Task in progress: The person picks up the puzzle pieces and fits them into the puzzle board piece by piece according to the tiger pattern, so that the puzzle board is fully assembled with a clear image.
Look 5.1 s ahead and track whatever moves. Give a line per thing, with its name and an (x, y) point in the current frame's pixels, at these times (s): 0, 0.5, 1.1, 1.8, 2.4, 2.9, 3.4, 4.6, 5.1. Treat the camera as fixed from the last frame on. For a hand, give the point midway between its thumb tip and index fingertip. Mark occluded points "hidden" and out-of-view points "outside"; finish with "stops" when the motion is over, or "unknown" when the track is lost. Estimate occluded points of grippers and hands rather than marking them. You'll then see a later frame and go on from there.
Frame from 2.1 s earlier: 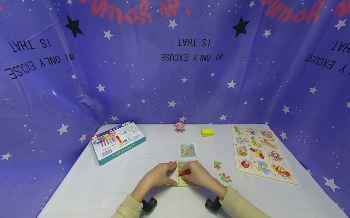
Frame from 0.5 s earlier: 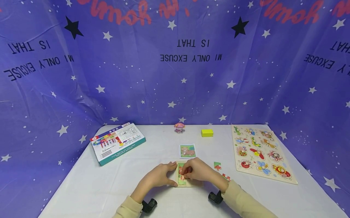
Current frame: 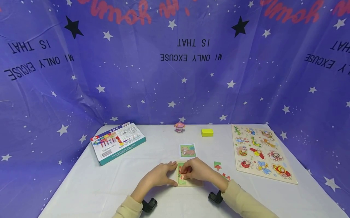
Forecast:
orange and green edge puzzle piece: (226, 177) (226, 177) (226, 177) (226, 177) (226, 177) (226, 177) (225, 178) (218, 178) (204, 178)
right hand: (182, 177) (182, 177) (182, 177) (182, 179) (199, 172) (217, 175) (224, 178) (218, 176) (203, 177)

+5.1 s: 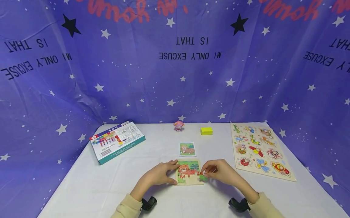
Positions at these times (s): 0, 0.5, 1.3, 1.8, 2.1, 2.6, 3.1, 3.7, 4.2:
orange and green edge puzzle piece: (203, 177) (193, 178) (189, 178) stops
right hand: (203, 176) (191, 178) (187, 178) (188, 178) (188, 178) (188, 179) (196, 177) (214, 170) (215, 165)

